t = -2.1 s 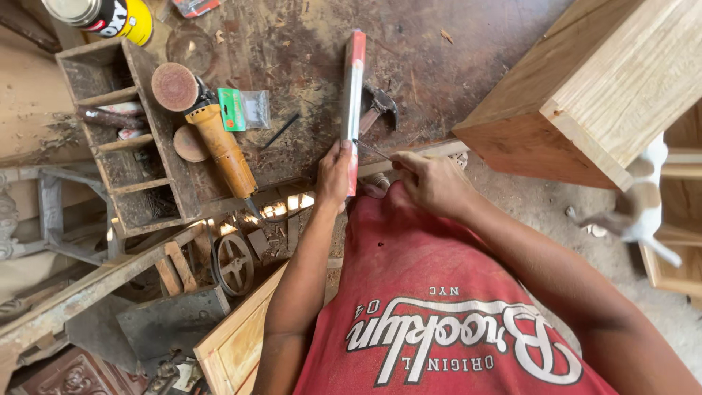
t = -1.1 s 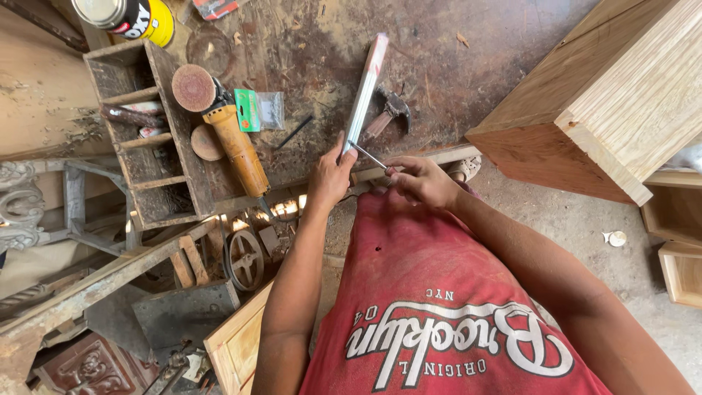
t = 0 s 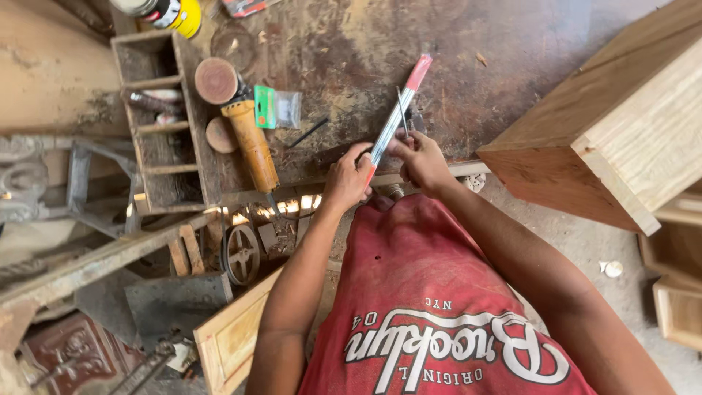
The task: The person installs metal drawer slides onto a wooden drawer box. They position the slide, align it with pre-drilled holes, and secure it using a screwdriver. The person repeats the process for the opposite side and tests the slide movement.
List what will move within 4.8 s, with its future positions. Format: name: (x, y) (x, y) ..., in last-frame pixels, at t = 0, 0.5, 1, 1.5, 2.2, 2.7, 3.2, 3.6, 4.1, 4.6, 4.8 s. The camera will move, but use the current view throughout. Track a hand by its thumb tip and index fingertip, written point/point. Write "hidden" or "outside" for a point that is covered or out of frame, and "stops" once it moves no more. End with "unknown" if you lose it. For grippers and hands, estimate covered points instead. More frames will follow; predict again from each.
screwdriver: (405, 123) (426, 103) (449, 105) (467, 107) (488, 111) (486, 112) (483, 108) (487, 109) (487, 105) (435, 124) (437, 135)
metal drawer slide: (393, 123) (416, 107) (438, 101) (460, 92) (481, 96) (479, 94) (468, 94) (476, 94) (464, 90) (440, 75) (423, 76)
metal drawer slide: (389, 121) (411, 105) (432, 98) (455, 88) (476, 92) (474, 89) (462, 90) (471, 89) (458, 87) (431, 72) (414, 73)
clear plastic wrapper with orange card: (417, 75) (448, 48) (485, 21) (523, 25) (558, 39) (544, 23) (527, 16) (540, 14) (524, 4) outside outside
orange packaging end cap: (369, 176) (375, 180) (382, 185) (386, 173) (397, 158) (394, 175) (394, 186) (396, 185) (396, 185) (389, 172) (390, 181)
left hand: (366, 154)/(371, 148) (379, 154)/(376, 153) (365, 144)/(361, 146) (373, 147)/(376, 146) (400, 168)/(388, 142) (391, 165)/(392, 142) (402, 174)/(390, 164) (392, 166)/(392, 161) (416, 190)/(401, 138) (410, 169)/(368, 125) (408, 173)/(368, 128)
right hand: (391, 146)/(394, 139) (394, 132)/(404, 126) (403, 135)/(404, 123) (420, 143)/(417, 109) (437, 113)/(435, 110) (435, 117)/(439, 115) (432, 124)/(436, 129) (436, 125)/(440, 132) (447, 139)/(436, 112) (420, 147)/(413, 151) (405, 160)/(403, 143)

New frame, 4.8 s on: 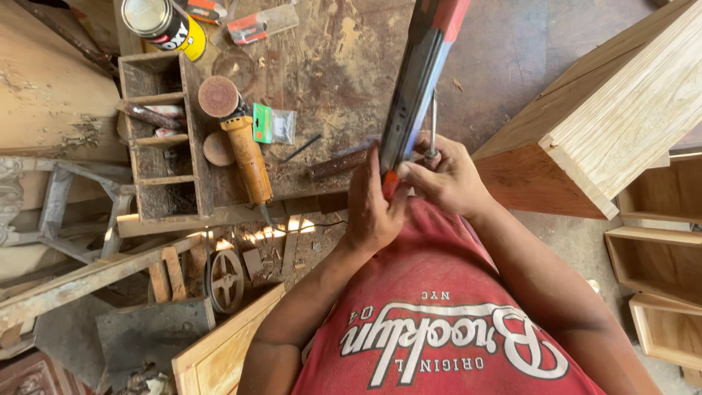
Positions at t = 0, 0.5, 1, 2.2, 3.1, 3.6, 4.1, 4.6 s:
screwdriver: (432, 140) (415, 150) (400, 160) hidden (427, 157) (456, 165) (399, 197) (320, 165)
metal drawer slide: (419, 88) (322, 137) (318, 152) (344, 160) (400, 169) (426, 199) (371, 206) (284, 204)
metal drawer slide: (411, 86) (320, 141) (316, 156) (340, 164) (395, 171) (422, 201) (366, 209) (282, 208)
clear plastic wrapper with orange card: (442, 15) (251, 105) (247, 129) (296, 115) (362, 107) (383, 138) (336, 157) (224, 181)
orange packaging end cap: (389, 183) (397, 171) (399, 179) (402, 208) (439, 236) (464, 258) (409, 265) (361, 241)
left hand: (406, 177)/(370, 134) (328, 129)/(324, 126) (323, 139)/(315, 137) (335, 139)/(343, 138) (392, 136)/(391, 111) (454, 198)/(418, 167) (385, 221)/(374, 198) (298, 209)/(267, 180)
right hand: (403, 163)/(401, 149) (426, 201)/(409, 159) (425, 192)/(411, 159) (405, 200)/(393, 178) (431, 186)/(433, 179) (455, 196)/(473, 193) (395, 228)/(387, 216) (324, 195)/(327, 188)

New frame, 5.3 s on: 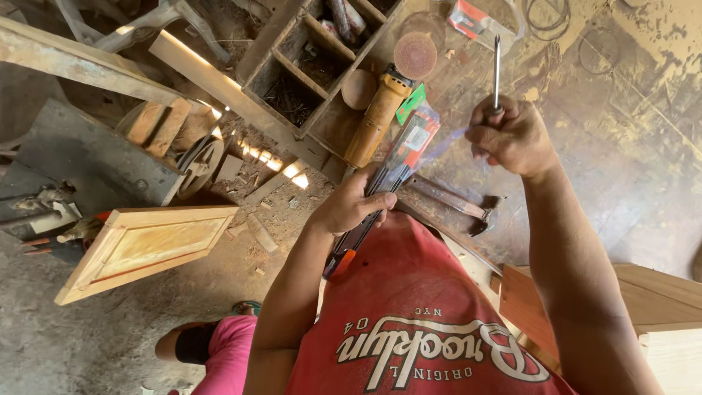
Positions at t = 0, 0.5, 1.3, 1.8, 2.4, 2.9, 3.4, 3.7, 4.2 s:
screwdriver: (496, 97) (606, 2) (415, 183) (494, 167) (532, 266) (568, 361) outside outside outside
metal drawer slide: (380, 197) (361, 219) (330, 129) (247, 86) (477, 202) (572, 343) outside outside outside
metal drawer slide: (374, 194) (359, 213) (334, 130) (261, 96) (467, 194) (491, 135) outside stops
clear plastic wrapper with orange card: (417, 140) (483, 25) (478, 21) (478, 21) (478, 21) (478, 21) (478, 21) (478, 21) hidden
orange packaging end cap: (340, 263) (322, 279) (394, 200) (468, 152) (533, 38) (533, 38) (533, 38) (533, 38) hidden
left hand: (392, 198)/(399, 172) (377, 216)/(385, 193) (340, 109)/(336, 92) (227, 58)/(216, 49) (467, 161)/(471, 161) (484, 115)/(494, 96) outside outside unknown
right hand: (472, 131)/(480, 128) (563, 21)/(567, 18) (414, 206)/(401, 182) (471, 165)/(462, 169) (451, 232)/(468, 225) (533, 363)/(538, 369) outside outside outside

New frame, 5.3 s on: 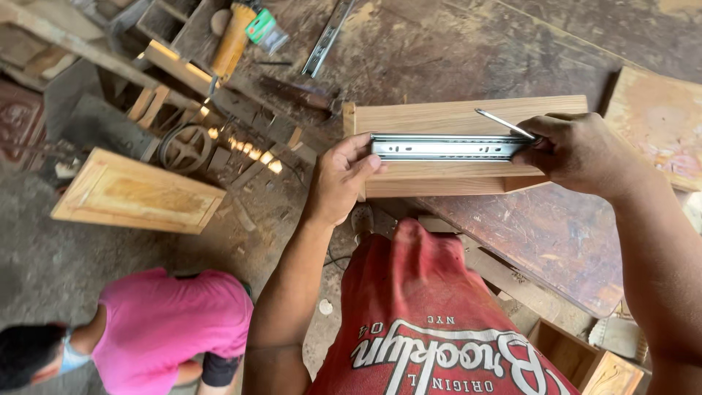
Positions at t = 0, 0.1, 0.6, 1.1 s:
screwdriver: (524, 133) (526, 128) (539, 124) (547, 139)
left hand: (379, 153)/(380, 138) (382, 158)/(376, 139) (361, 148)/(358, 137) (361, 144)/(358, 141)
right hand: (523, 156)/(523, 132) (524, 156)/(521, 131) (535, 146)/(544, 135) (545, 152)/(549, 137)

